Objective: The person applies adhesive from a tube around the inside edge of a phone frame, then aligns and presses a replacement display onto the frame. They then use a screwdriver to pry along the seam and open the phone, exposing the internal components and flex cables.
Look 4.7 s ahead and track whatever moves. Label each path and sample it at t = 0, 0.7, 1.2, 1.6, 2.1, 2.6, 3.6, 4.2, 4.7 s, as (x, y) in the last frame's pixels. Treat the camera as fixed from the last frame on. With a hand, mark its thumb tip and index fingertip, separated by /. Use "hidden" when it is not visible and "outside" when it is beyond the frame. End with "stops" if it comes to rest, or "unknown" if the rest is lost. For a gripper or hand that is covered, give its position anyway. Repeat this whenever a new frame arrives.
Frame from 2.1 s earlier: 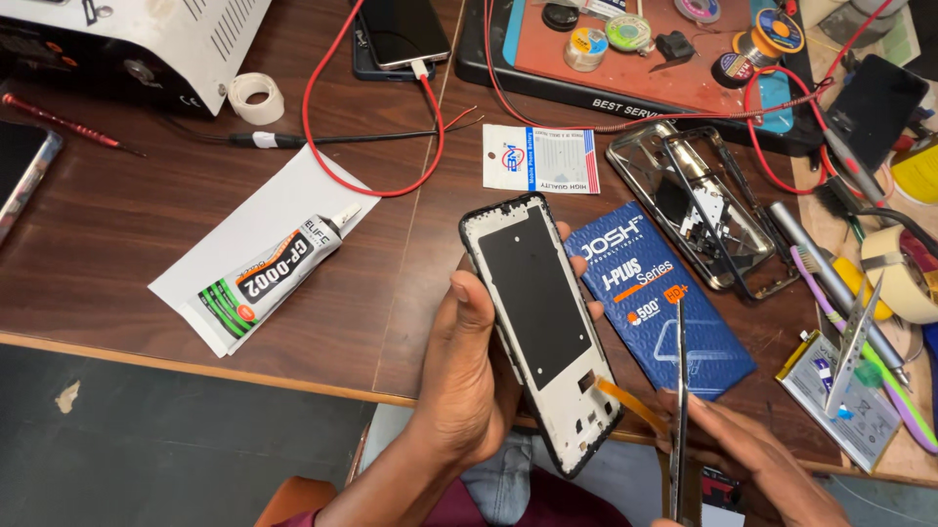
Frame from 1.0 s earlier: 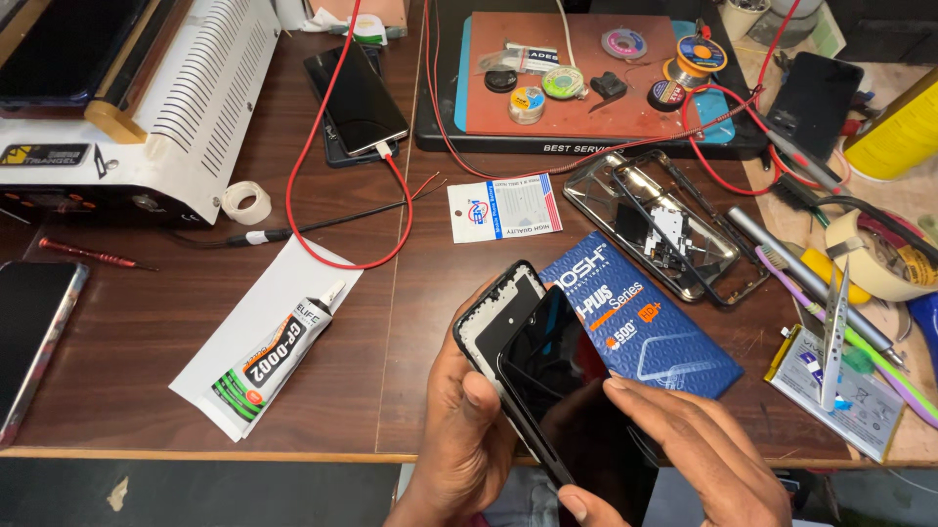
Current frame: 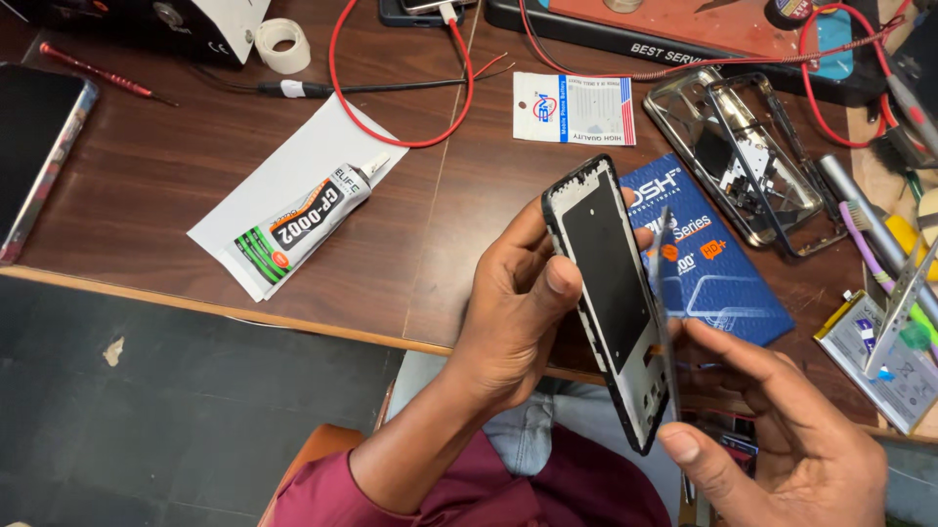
black phone frame with white inner plate: (607, 300) (594, 271) (624, 302) (600, 306) (720, 431) (765, 496) (576, 315) (652, 355) (643, 353)
replacement phone display with orange flex cable: (667, 351) (641, 328) (737, 335) (880, 323) (804, 327) (834, 333) outside (723, 376) (694, 375)
left hand: (562, 273)/(605, 187) (568, 269)/(598, 185) (583, 252)/(601, 182) (550, 233)/(610, 213) (689, 475)/(753, 333) outside/(795, 422) (508, 328)/(579, 192) (645, 417)/(637, 215) (641, 393)/(632, 214)
right hand: (668, 425)/(705, 335) (646, 418)/(690, 324) (764, 385)/(735, 322) outside/(849, 283) (926, 372)/(801, 312) outside/(804, 296) (828, 514)/(886, 407) (718, 477)/(764, 356) (698, 477)/(746, 360)

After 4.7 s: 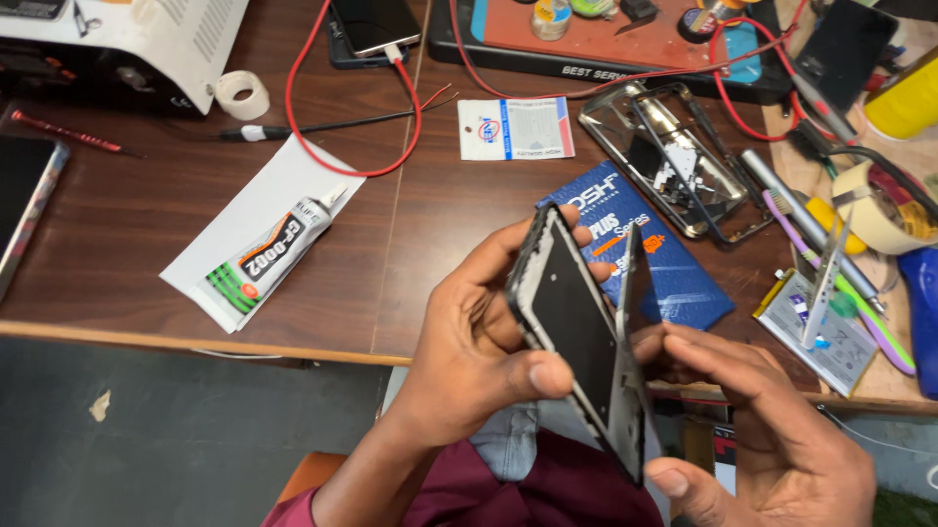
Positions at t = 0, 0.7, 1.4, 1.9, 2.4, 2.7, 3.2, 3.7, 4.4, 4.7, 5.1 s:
replacement phone display with orange flex cable: (639, 359) (658, 346) (644, 352) (644, 348) (646, 354) (642, 356) (623, 350) (684, 350) (655, 348) (647, 348) (638, 346)
left hand: (564, 371)/(566, 218) (585, 331)/(558, 209) (584, 335)/(555, 212) (588, 331)/(557, 211) (579, 319)/(551, 201) (584, 324)/(553, 205) (586, 325)/(555, 207) (578, 317)/(551, 204) (592, 333)/(553, 210) (596, 335)/(555, 211) (599, 336)/(563, 211)
right hand: (648, 452)/(683, 341) (663, 429)/(683, 328) (648, 431)/(669, 327) (654, 427)/(672, 325) (656, 435)/(676, 329) (656, 434)/(671, 328) (651, 430)/(670, 321) (705, 419)/(710, 325) (674, 421)/(680, 320) (663, 417)/(671, 314) (651, 415)/(662, 311)

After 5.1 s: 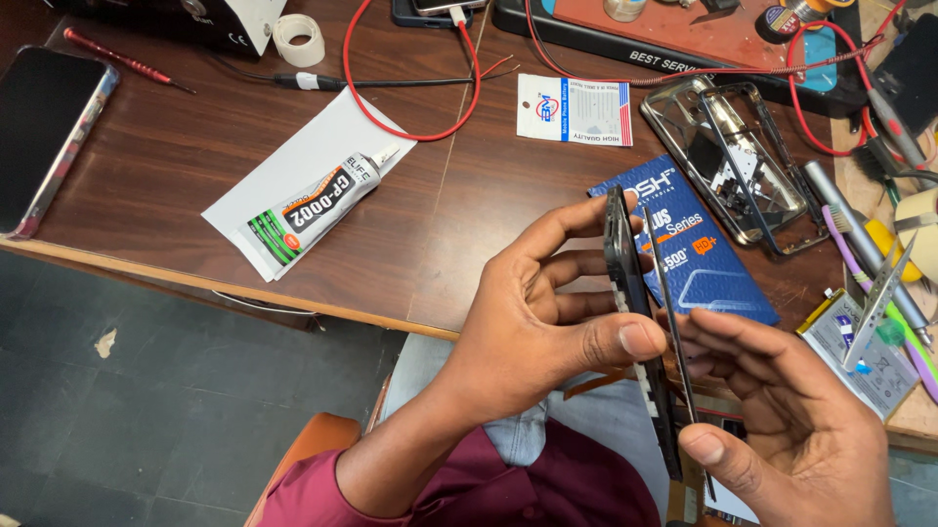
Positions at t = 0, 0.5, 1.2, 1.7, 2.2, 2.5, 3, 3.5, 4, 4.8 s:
black phone frame with white inner plate: (642, 331) (623, 318) (624, 325) (626, 330) (645, 346) (652, 367) (648, 371) (654, 380) (656, 386) (601, 383)
replacement phone display with orange flex cable: (677, 348) (640, 339) (636, 342) (637, 347) (660, 358) (656, 372) (654, 375) (660, 384) (660, 391) (596, 391)
left hand: (665, 330)/(624, 200) (654, 357)/(633, 216) (643, 392)/(640, 231) (643, 394)/(639, 230) (660, 378)/(653, 230) (658, 353)/(649, 262) (625, 332)/(648, 284) (632, 341)/(658, 291) (632, 352)/(662, 300) (484, 299)/(498, 258)
right hand: (686, 419)/(705, 317) (645, 428)/(683, 320) (632, 450)/(675, 344) (624, 455)/(668, 346) (617, 442)/(691, 351) (659, 431)/(696, 357) (714, 433)/(703, 378) (735, 436)/(717, 386) (745, 444)/(722, 396) (833, 492)/(782, 432)

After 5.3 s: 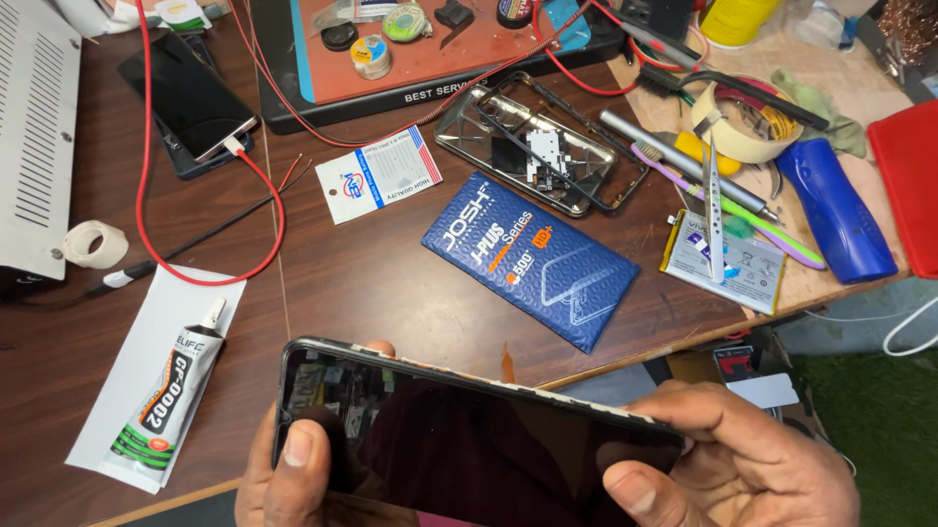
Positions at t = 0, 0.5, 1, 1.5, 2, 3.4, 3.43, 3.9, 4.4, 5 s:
black phone frame with white inner plate: (476, 436) (509, 417) (546, 416) (540, 432) (585, 475) (546, 509) (546, 509) (548, 502) (538, 489) (534, 480)
replacement phone display with orange flex cable: (476, 446) (509, 435) (549, 424) (542, 438) (585, 481) (547, 515) (547, 515) (549, 507) (538, 494) (534, 485)
left hand: (301, 424)/(346, 370) (382, 425)/(378, 369) (467, 447)/(456, 433) (472, 447)/(451, 423) (490, 483)/(498, 404) (554, 495)/(557, 442) (555, 496)/(557, 442) (577, 500)/(565, 437) (544, 480)/(550, 437) (548, 471)/(537, 435)
right hand: (616, 460)/(632, 409) (649, 433)/(652, 388) (641, 400)/(661, 351) (634, 412)/(639, 363) (598, 465)/(589, 417) (600, 444)/(600, 472) (598, 444)/(601, 473) (558, 431)/(611, 458) (711, 346)/(667, 408) (824, 294)/(775, 312)

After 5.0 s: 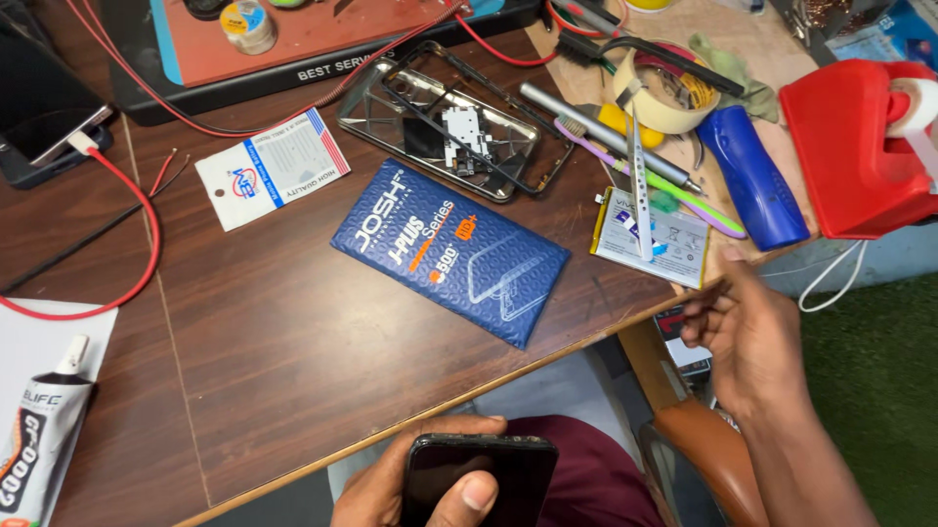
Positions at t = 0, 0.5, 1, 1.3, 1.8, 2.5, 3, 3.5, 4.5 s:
black phone frame with white inner plate: (478, 480) (484, 480) (508, 496) (515, 508) (504, 497) (507, 503) (525, 506) (505, 494) (468, 472)
replacement phone display with orange flex cable: (478, 486) (484, 486) (508, 502) (515, 513) (505, 502) (507, 508) (525, 512) (505, 500) (469, 478)
blue electric screwdriver with thin metal shaft: (752, 176) (752, 176) (752, 176) (752, 176) (752, 176) (752, 176) (752, 176) (732, 155) (693, 387)
left hand: (490, 472)/(480, 431) (500, 472)/(489, 441) (516, 490)/(509, 460) (541, 510)/(532, 476) (534, 495)/(519, 466) (540, 505)/(524, 467) (525, 519)/(522, 483) unknown
right hand: (745, 257)/(703, 277) (734, 317)/(701, 306) (565, 441)/(543, 441) (534, 436)/(561, 440) (518, 444)/(562, 447) (520, 435)/(556, 444) (671, 343)/(689, 429) (713, 173)/(746, 136) (681, 409)/(657, 336)

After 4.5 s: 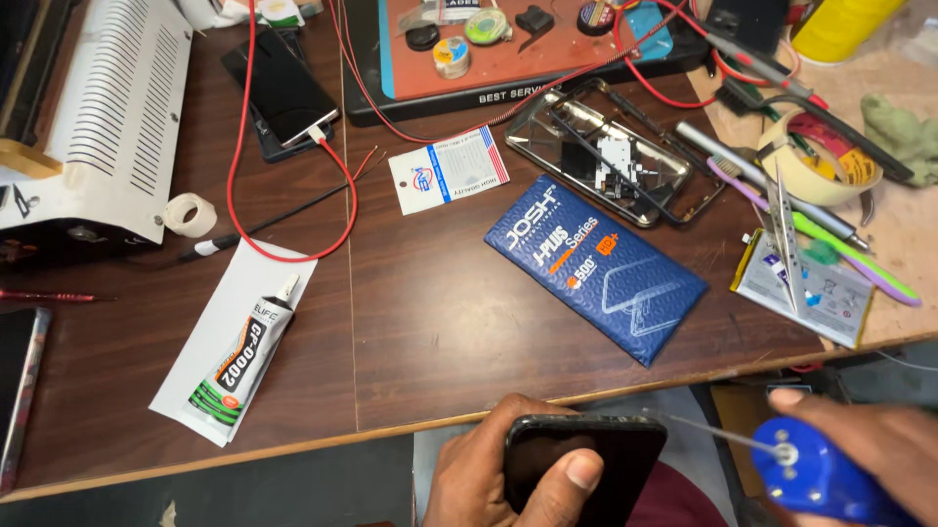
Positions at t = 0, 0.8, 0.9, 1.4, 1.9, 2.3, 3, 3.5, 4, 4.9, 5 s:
black phone frame with white inner plate: (583, 468) (588, 484) (585, 483) (578, 477) (548, 455) (545, 446) (554, 435) (557, 413) (555, 408) (550, 463) (553, 465)
replacement phone display with orange flex cable: (583, 474) (588, 490) (585, 489) (579, 483) (551, 461) (548, 452) (557, 439) (563, 418) (559, 410) (551, 469) (553, 471)
blue electric screwdriver with thin metal shaft: (824, 471) (831, 475) (830, 480) (828, 477) (748, 473) (703, 473) (711, 471) (711, 472) (735, 478) (799, 461) (810, 464)
left hand: (586, 460)/(571, 431) (590, 473)/(580, 450) (589, 470)/(578, 449) (586, 461)/(574, 433) (556, 425)/(541, 401) (551, 413)/(545, 395) (559, 412)/(547, 390) (569, 406)/(553, 379) (576, 409)/(542, 372) (556, 422)/(542, 397) (559, 430)/(547, 410)
right hand: (804, 493)/(784, 404) (817, 512)/(785, 404) (821, 516)/(785, 407) (819, 521)/(780, 408) (711, 490)/(726, 388) (677, 491)/(692, 399) (686, 494)/(683, 393) (702, 504)/(701, 397) (722, 492)/(723, 389) (736, 481)/(747, 395) (744, 481)/(756, 399)

